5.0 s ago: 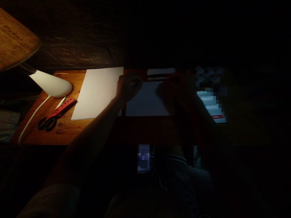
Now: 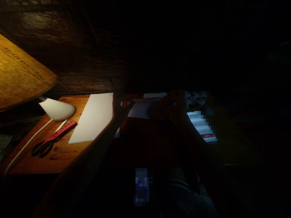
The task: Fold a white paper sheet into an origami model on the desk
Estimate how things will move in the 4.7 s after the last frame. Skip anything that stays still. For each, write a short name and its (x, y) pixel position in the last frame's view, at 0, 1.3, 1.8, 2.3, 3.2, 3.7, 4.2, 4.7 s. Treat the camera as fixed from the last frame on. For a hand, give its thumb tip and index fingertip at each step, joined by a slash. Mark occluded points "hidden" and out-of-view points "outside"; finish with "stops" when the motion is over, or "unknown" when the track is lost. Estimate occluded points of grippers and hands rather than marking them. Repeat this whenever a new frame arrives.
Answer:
white paper sheet: (148, 110) (147, 111) (148, 113) (147, 112) (145, 112) (144, 114) (147, 113) (146, 123)
left hand: (134, 102)/(130, 102) (142, 109)/(143, 111) (142, 108)/(142, 110) (136, 102)/(133, 103) (124, 96)/(121, 100) (126, 98)/(122, 103) (135, 101)/(132, 102) (138, 108)/(139, 106)
right hand: (164, 100)/(162, 99) (150, 109)/(148, 109) (152, 106)/(150, 107) (167, 98)/(164, 99) (168, 96)/(173, 100) (164, 97)/(167, 102) (166, 98)/(169, 102) unknown

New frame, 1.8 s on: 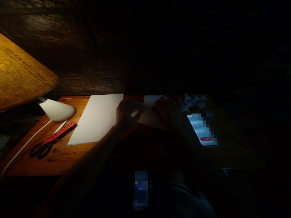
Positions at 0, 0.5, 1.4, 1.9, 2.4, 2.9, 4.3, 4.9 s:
white paper sheet: (149, 116) (148, 114) (146, 114) (145, 116) (148, 115) (146, 125) (153, 121) (149, 117)
left hand: (143, 110)/(143, 112) (137, 104)/(134, 105) (126, 98)/(123, 102) (128, 100)/(123, 104) (136, 103)/(133, 104) (139, 110)/(140, 108) (133, 107)/(133, 108) (129, 101)/(127, 103)
right hand: (153, 108)/(151, 110) (168, 100)/(165, 101) (170, 98)/(174, 103) (166, 99)/(168, 104) (167, 101)/(170, 105) unknown

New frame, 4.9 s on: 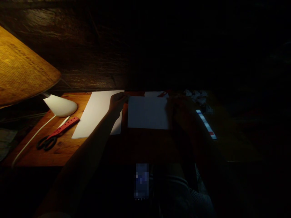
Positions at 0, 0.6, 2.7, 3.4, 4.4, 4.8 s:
white paper sheet: (149, 113) (147, 116) (147, 114) (136, 122) (140, 122) (142, 121)
red-handled knife: (161, 94) (161, 94) hidden (161, 96) (174, 143) (176, 142)
left hand: (129, 96)/(128, 99) (134, 103)/(134, 98) (130, 105)/(127, 99) (132, 110)/(131, 108) (135, 116)/(142, 105) (144, 135)/(153, 114)
right hand: (167, 99)/(172, 99) (160, 103)/(164, 99) unknown

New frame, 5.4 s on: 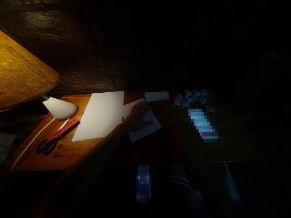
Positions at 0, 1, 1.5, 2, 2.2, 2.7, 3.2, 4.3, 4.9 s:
red-handled knife: (171, 136) (165, 130) (168, 131) (165, 127) (164, 126) (168, 123) (162, 121) (164, 113) (154, 110)
right hand: (170, 137)/(167, 133) (164, 132)/(163, 131) (169, 133)/(168, 133) (167, 127)/(165, 127) (165, 125)/(163, 125) (172, 125)/(169, 124) (163, 121)/(160, 121) (166, 115)/(165, 115) (157, 112)/(155, 113)

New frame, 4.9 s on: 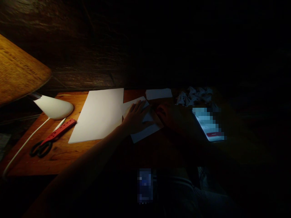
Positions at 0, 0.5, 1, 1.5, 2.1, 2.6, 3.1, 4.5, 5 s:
white paper sheet: (143, 120) (143, 122) (145, 126) (146, 127) (146, 127) (147, 127) (146, 127) (148, 125) (145, 123)
red-handled knife: (156, 109) (157, 110) (159, 110) (157, 107) (159, 105) (161, 100) (163, 90) (167, 94) (167, 94)
left hand: (153, 123)/(150, 106) (154, 126)/(152, 109) (157, 131)/(153, 111) (157, 132)/(153, 113) (157, 132)/(154, 113) (157, 132)/(154, 113) (155, 130)/(153, 112) (142, 113)/(135, 103) (140, 112)/(135, 102)
right hand: (159, 111)/(157, 112) (162, 111)/(161, 112) (163, 112)/(161, 111) (160, 109)/(159, 109) (163, 108)/(162, 107) (169, 106)/(167, 105) (165, 93)/(164, 93) (170, 99)/(170, 99) (155, 105)/(155, 104)

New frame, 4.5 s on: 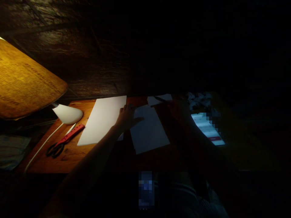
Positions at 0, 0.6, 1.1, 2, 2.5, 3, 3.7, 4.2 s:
white paper sheet: (149, 129) (146, 127) (146, 117) (151, 118) (149, 117) (145, 117) (146, 121) (150, 123)
left hand: (143, 117)/(137, 109) (142, 117)/(136, 108) (142, 112)/(139, 107) (139, 108)/(143, 106) (143, 108)/(148, 107) (133, 100)/(142, 106) (141, 108)/(141, 109) (139, 105)/(137, 109)
right hand: (169, 105)/(170, 105) (155, 110)/(155, 110) (146, 114)/(150, 103) (152, 109)/(156, 112) (157, 103)/(158, 108) unknown

